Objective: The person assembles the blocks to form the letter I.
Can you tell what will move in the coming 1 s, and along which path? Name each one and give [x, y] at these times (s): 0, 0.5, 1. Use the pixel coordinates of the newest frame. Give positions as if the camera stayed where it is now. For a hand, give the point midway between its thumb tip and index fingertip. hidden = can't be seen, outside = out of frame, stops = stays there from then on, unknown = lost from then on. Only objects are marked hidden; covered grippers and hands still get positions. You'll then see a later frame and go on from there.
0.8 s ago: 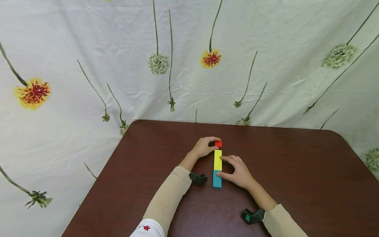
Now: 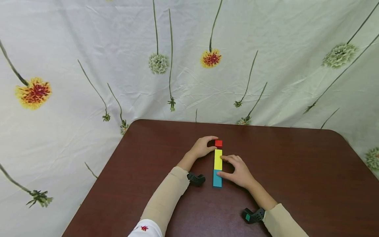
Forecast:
left hand: [210, 142] [205, 144] [201, 146]

